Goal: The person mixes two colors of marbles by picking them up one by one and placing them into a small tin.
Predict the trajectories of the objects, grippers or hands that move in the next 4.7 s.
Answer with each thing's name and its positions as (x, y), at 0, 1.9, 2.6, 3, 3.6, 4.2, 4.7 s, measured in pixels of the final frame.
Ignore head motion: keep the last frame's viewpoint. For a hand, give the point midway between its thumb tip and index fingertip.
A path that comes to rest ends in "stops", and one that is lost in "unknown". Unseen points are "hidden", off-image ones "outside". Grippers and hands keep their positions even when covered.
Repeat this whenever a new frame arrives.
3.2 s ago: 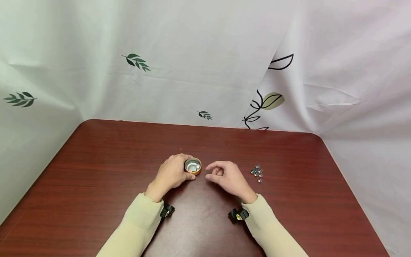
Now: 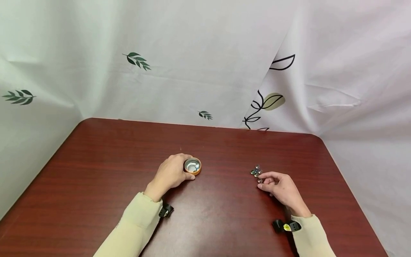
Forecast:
clear glass marble: (260, 181) (261, 182) (261, 181) (263, 179) (260, 176) (243, 172) (232, 170)
right hand: (257, 184) (258, 184) (258, 184) (261, 183) (257, 179) (239, 176) (228, 174)

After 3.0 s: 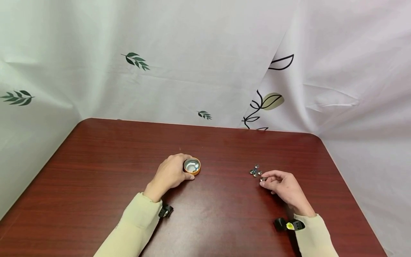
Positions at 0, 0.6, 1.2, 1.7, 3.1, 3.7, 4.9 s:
clear glass marble: (263, 179) (260, 175) (242, 171) (231, 170) (199, 167) (194, 168) (193, 170)
right hand: (260, 182) (257, 179) (238, 176) (227, 174) (194, 171) (189, 171) (195, 172)

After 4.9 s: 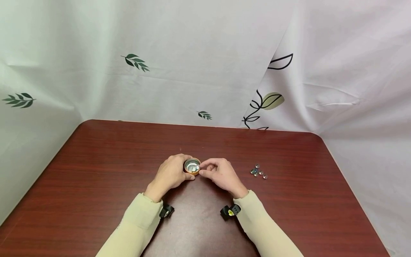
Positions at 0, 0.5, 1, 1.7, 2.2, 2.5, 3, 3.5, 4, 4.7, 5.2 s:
right hand: (196, 172) (204, 172) (216, 174) (233, 177) (243, 179) (249, 180) (260, 180) stops

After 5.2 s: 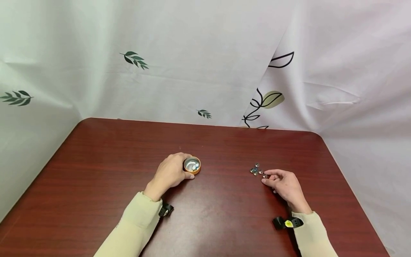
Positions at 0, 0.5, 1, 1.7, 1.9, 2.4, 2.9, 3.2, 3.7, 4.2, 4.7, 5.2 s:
clear glass marble: (265, 176) (265, 176) (265, 175) (265, 175) (264, 174) (257, 171) (247, 167) (241, 166) (230, 164) (215, 165) (200, 165) (193, 166)
right hand: (262, 179) (263, 179) (262, 178) (263, 178) (262, 177) (255, 174) (244, 172) (237, 169) (226, 169) (210, 169) (195, 170) (188, 170)

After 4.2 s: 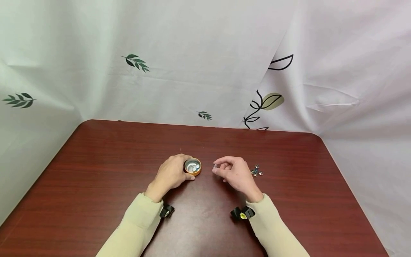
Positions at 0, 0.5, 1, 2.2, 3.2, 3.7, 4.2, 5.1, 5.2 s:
clear glass marble: (215, 166) (201, 167) (194, 167) (192, 169) hidden hidden hidden hidden hidden
right hand: (211, 170) (196, 171) (188, 171) (190, 173) (215, 174) (231, 175) (248, 177) (260, 176) (259, 176)

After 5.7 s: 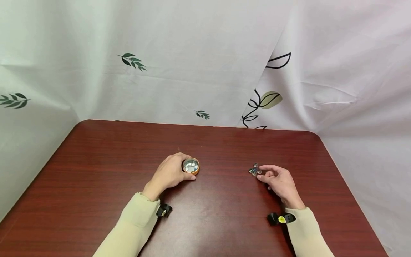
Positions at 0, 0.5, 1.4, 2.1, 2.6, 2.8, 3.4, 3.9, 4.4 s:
clear glass marble: (259, 172) (259, 171) (260, 169) (260, 167) (255, 166) (252, 164) (237, 163) (225, 163) (214, 164)
right hand: (257, 174) (257, 174) (258, 172) (259, 170) (253, 168) (250, 167) (234, 166) (222, 166) (210, 167)

